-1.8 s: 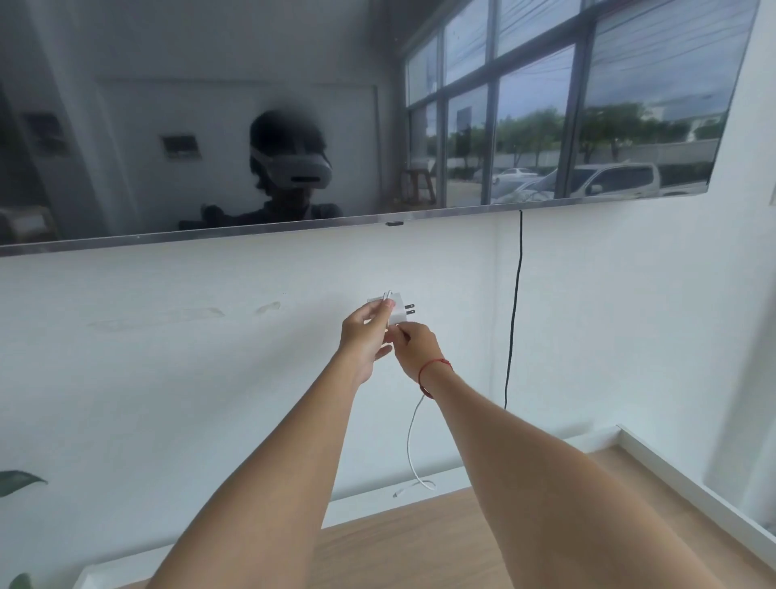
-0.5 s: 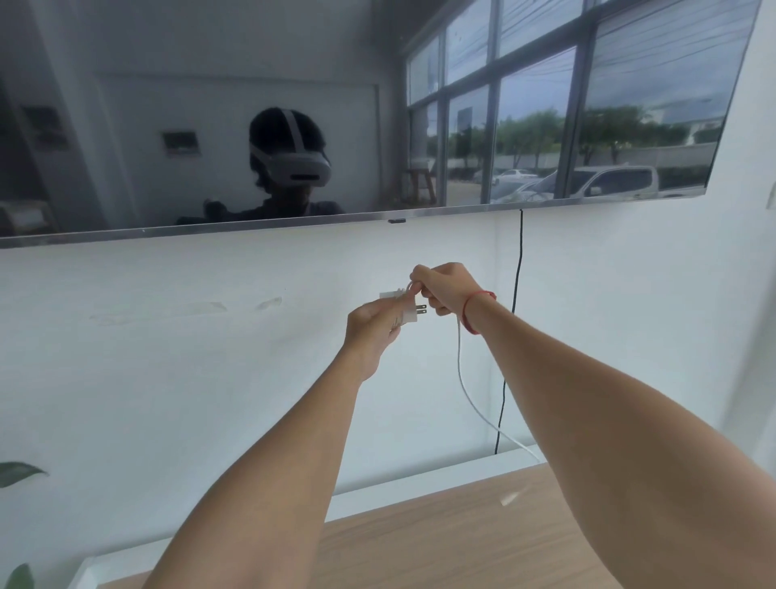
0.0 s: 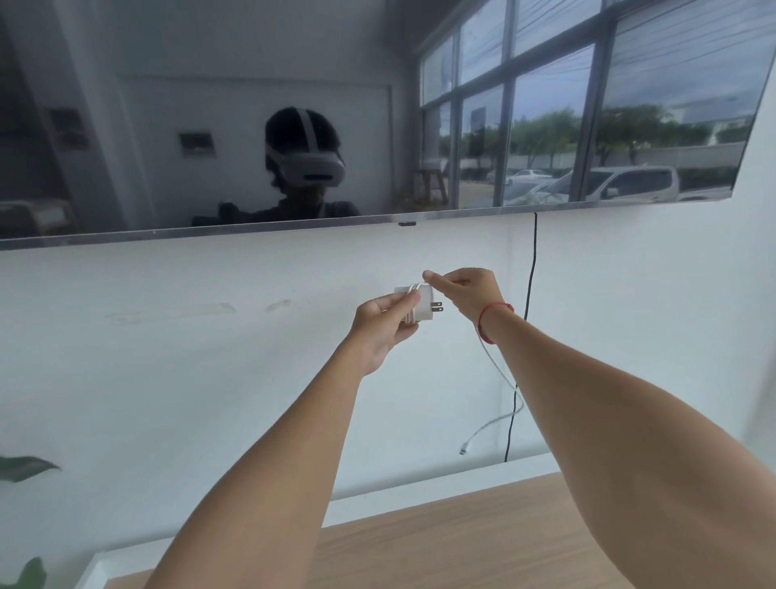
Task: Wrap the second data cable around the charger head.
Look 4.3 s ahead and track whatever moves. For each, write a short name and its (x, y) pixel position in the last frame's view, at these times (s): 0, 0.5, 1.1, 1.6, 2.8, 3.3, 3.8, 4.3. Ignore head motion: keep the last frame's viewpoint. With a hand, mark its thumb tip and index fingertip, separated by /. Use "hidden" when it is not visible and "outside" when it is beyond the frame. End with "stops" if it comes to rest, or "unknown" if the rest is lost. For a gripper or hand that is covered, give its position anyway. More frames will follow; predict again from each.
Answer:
white charger with data cable: (417, 304) (404, 286) (398, 292) (406, 311) (408, 305) (412, 283) (375, 293) (382, 304)
left hand: (419, 294)/(420, 298) (411, 282)/(411, 284) (402, 288)/(401, 290) (400, 302)/(408, 307) (409, 286)/(415, 298) (412, 271)/(417, 274) (387, 290)/(385, 289) (385, 285)/(391, 296)
right hand: (426, 271)/(440, 294) (405, 309)/(402, 335) (418, 306)/(408, 334) (402, 335)/(412, 350) (411, 268)/(403, 285) (425, 266)/(421, 283) (389, 315)/(393, 332) (398, 279)/(390, 298)

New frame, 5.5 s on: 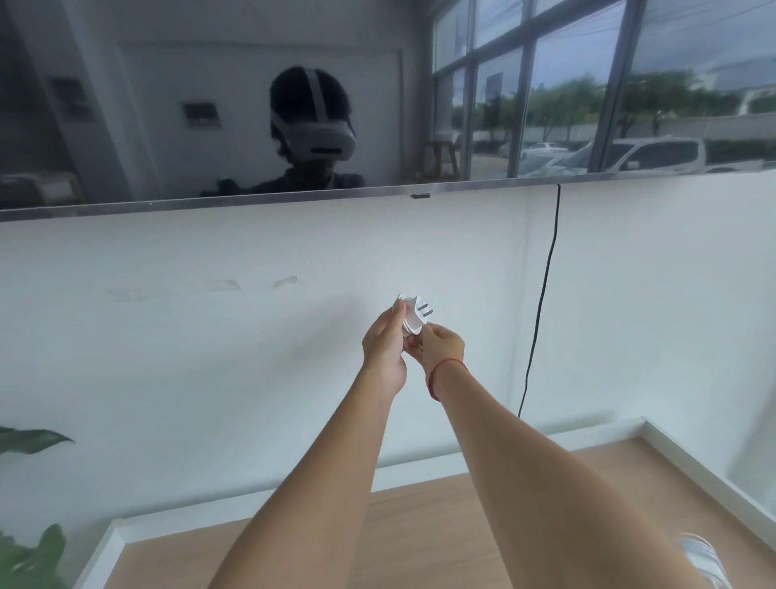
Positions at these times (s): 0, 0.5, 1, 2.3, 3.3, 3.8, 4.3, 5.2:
white charger with data cable: (412, 316) (441, 459) (452, 526) (427, 571) (432, 555) (434, 554) stops
left hand: (404, 304)/(417, 308) (431, 445)/(440, 456) (461, 519)/(464, 526) (427, 545)/(426, 567) (429, 541)/(430, 549) (434, 536)/(434, 555) (419, 535)/(422, 544) (420, 533)/(420, 537)
right hand: (416, 331)/(408, 333) (443, 483)/(437, 482) (460, 545)/(455, 547) (429, 553)/(431, 562) (434, 539)/(432, 546) (428, 533)/(429, 535) (432, 546)/(432, 534) (425, 542)/(441, 542)

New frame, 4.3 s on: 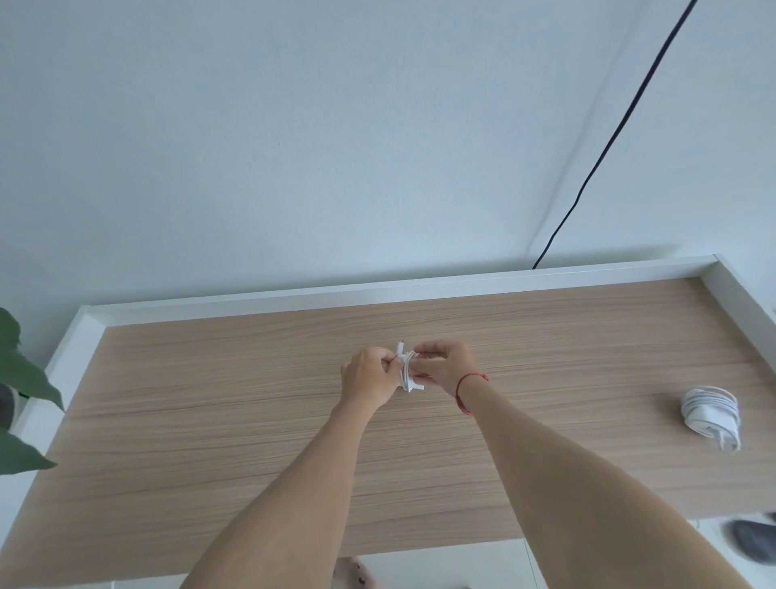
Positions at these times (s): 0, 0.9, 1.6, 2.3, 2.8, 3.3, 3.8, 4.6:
left hand: (399, 356)/(401, 363) (400, 354)/(400, 356) (415, 359)/(414, 360) (423, 365)/(394, 367) (409, 366)/(400, 364) (409, 367)/(401, 374) (415, 366)/(406, 373) (422, 379)/(413, 368)
right hand: (411, 367)/(414, 356) (404, 362)/(422, 363) (413, 368)/(419, 372) (429, 360)/(419, 350) (439, 368)/(416, 349) (414, 351)/(423, 352) (414, 355)/(426, 362) (413, 342)/(417, 346)

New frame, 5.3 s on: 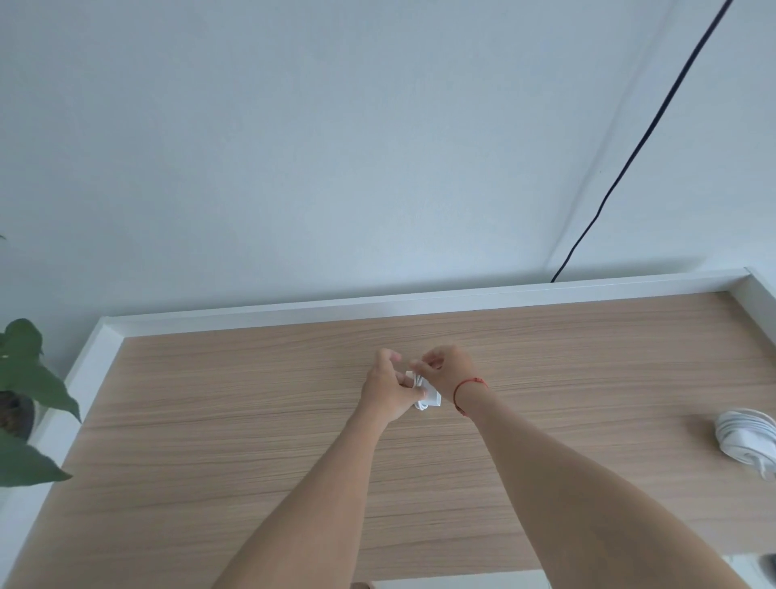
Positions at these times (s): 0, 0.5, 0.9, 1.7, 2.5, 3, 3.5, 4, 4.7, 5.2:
left hand: (424, 394)/(406, 365) (415, 384)/(411, 393) (416, 371)/(414, 378) (420, 376)/(420, 370) (423, 386)/(417, 390) (416, 382)/(415, 392) (426, 386)/(416, 389) (422, 383)/(413, 390) (413, 379)/(416, 370) (414, 373)/(413, 370)
right hand: (414, 363)/(419, 366) (433, 376)/(426, 368) (436, 374)/(425, 369) (438, 375)/(427, 370) (435, 378)/(429, 374) (439, 381)/(432, 378) (436, 382)/(431, 378) (437, 380)/(428, 370) (435, 380)/(418, 374) (439, 380)/(426, 373)

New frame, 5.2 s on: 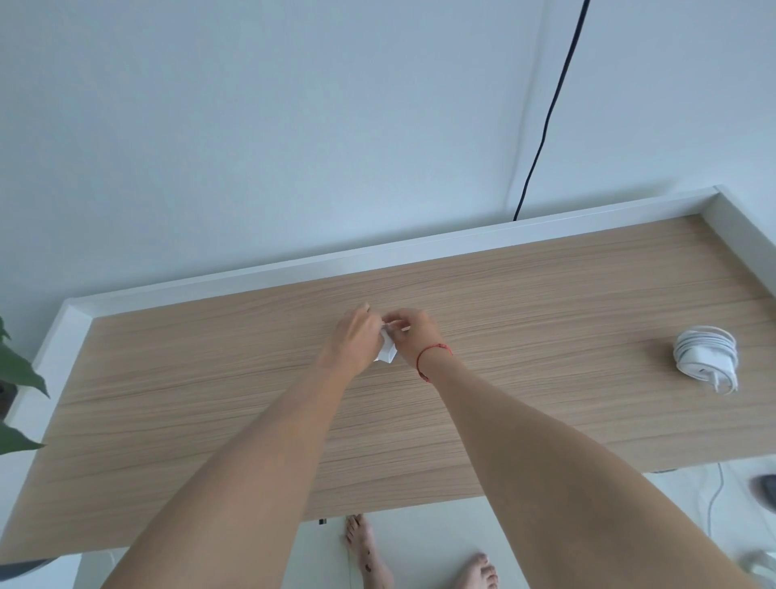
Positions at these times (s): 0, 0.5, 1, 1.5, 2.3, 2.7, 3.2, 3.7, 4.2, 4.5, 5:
left hand: (368, 322)/(369, 320) (364, 328)/(368, 325) (368, 332)/(367, 331) (370, 335)/(366, 345) (364, 336)/(371, 341) (360, 334)/(367, 343) (359, 323)/(364, 338) (374, 327)/(374, 326) (365, 332)/(377, 328) (367, 331)/(367, 327) (378, 327)/(383, 330)
right hand: (396, 328)/(384, 323) (390, 331)/(382, 325) (393, 332)/(385, 328) (391, 332)/(380, 324) (384, 341)/(377, 330) (390, 328)/(377, 329) (391, 325)/(377, 324) stops

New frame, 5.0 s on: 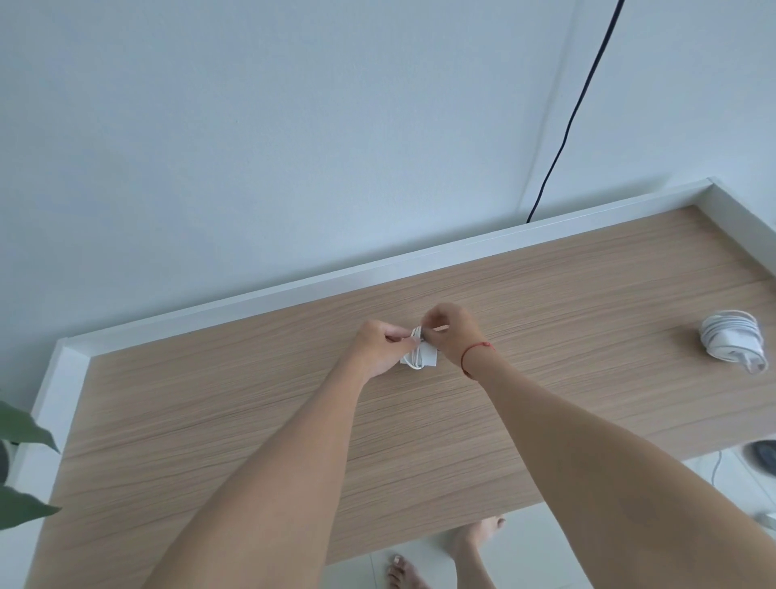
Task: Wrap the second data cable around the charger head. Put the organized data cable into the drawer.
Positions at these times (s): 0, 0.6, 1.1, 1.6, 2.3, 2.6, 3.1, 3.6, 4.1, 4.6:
white charger with data cable: (420, 351) (418, 353) (417, 356) (417, 356) (421, 354) (430, 355) (614, 336) (660, 331) stops
left hand: (417, 339)/(421, 342) (415, 345)/(411, 336) (412, 340)/(411, 352) (413, 344)/(410, 350) (401, 349)/(403, 341) (413, 352)/(416, 349) (602, 333)/(594, 331) (646, 331)/(639, 326) (585, 420)/(581, 420) (479, 564)/outside
right hand: (425, 332)/(423, 328) (416, 352)/(418, 347) (420, 358)/(424, 358) (419, 366)/(419, 370) (417, 368)/(429, 342) (439, 353)/(437, 339) (631, 334)/(623, 320) (682, 324)/(668, 313) (626, 409)/(618, 383) (566, 544)/(559, 539)

